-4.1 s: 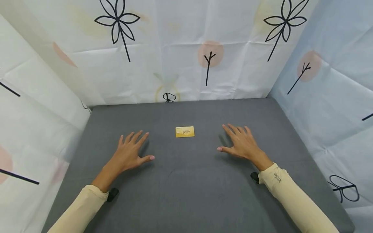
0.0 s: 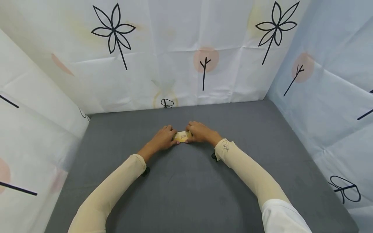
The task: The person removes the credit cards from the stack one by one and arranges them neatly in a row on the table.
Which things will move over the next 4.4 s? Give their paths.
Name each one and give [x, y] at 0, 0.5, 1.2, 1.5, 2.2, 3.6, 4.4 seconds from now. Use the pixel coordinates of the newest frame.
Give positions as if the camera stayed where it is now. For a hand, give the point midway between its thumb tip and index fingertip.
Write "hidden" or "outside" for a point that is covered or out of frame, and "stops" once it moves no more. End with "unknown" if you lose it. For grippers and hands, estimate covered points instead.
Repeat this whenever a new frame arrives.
yellow credit card: [183, 137] [183, 138] [183, 138] [182, 138] [179, 140] [175, 145] [172, 148]
left hand: [178, 138] [178, 138] [178, 139] [177, 140] [174, 141] [169, 148] [167, 150]
right hand: [185, 138] [185, 138] [184, 140] [184, 140] [183, 141] [180, 146] [178, 149]

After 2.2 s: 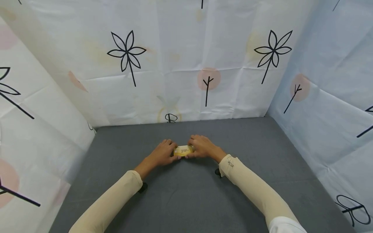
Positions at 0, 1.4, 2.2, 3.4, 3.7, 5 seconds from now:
yellow credit card: [183, 151] [178, 156] [176, 159] [173, 163] [172, 164] [168, 168]
left hand: [178, 153] [173, 159] [170, 162] [166, 166] [165, 167] [161, 170]
right hand: [186, 153] [183, 158] [181, 161] [179, 165] [178, 166] [175, 169]

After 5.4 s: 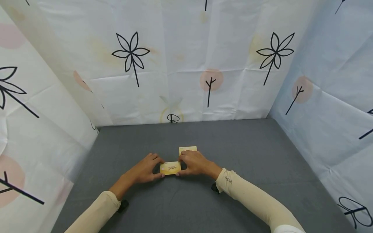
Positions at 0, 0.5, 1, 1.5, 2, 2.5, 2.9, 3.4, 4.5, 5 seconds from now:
left hand: [163, 170] [162, 172] [161, 173] [159, 174] stops
right hand: [177, 170] [176, 171] [174, 172] [172, 173] stops

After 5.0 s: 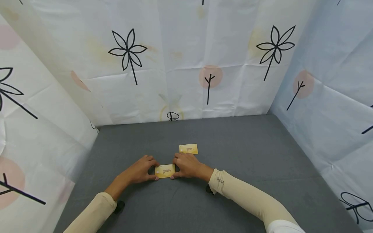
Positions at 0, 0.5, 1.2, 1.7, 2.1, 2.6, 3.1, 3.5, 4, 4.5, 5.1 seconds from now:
left hand: [158, 174] [157, 174] [160, 170] [167, 159] [174, 154] [179, 151] [183, 151] stops
right hand: [171, 173] [172, 173] [172, 169] [184, 158] [191, 151] stops

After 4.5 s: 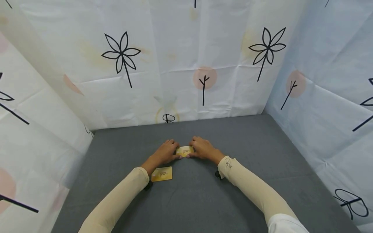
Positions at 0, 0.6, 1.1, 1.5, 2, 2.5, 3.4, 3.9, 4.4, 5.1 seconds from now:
left hand: [180, 153] [179, 153] [180, 153] [179, 153] [180, 153] [179, 153] [178, 155] [177, 157] [178, 159] [178, 161]

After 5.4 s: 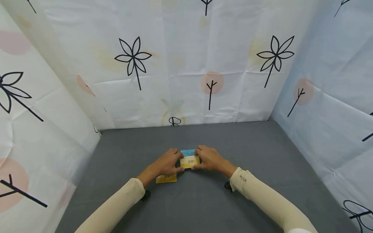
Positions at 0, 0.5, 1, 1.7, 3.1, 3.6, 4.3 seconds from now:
yellow credit card: [189, 162] [189, 164] [190, 166] [189, 167] [189, 170] stops
left hand: [183, 165] [183, 167] [183, 168] [182, 170] [182, 173] stops
right hand: [193, 164] [192, 166] [193, 168] [192, 168] [192, 172] stops

